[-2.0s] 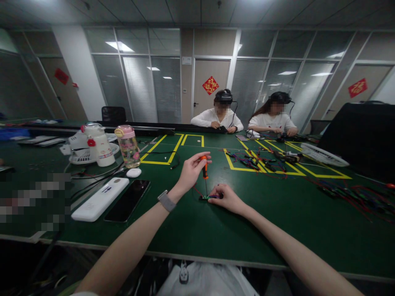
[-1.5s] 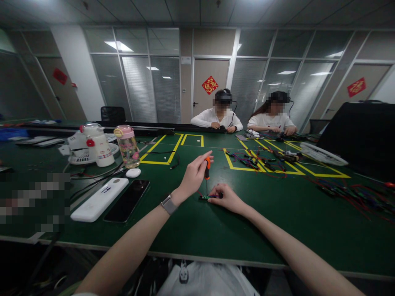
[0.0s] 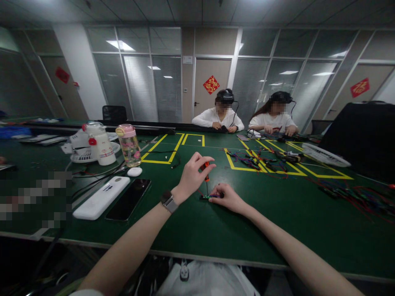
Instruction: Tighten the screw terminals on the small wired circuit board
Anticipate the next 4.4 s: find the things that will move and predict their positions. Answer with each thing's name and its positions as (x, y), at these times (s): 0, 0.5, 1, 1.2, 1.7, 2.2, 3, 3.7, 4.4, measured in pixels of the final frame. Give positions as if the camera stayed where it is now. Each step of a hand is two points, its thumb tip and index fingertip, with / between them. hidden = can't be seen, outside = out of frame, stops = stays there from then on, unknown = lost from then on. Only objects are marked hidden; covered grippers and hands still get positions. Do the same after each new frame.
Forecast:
orange and black screwdriver: (207, 176) (210, 176) (209, 176) (209, 176) (209, 176) (214, 181) (208, 176) stops
left hand: (213, 165)/(214, 161) (214, 165)/(219, 157) (210, 164)/(220, 157) (213, 164)/(219, 158) (210, 164)/(218, 157) (223, 177)/(228, 170) (209, 162)/(217, 157) stops

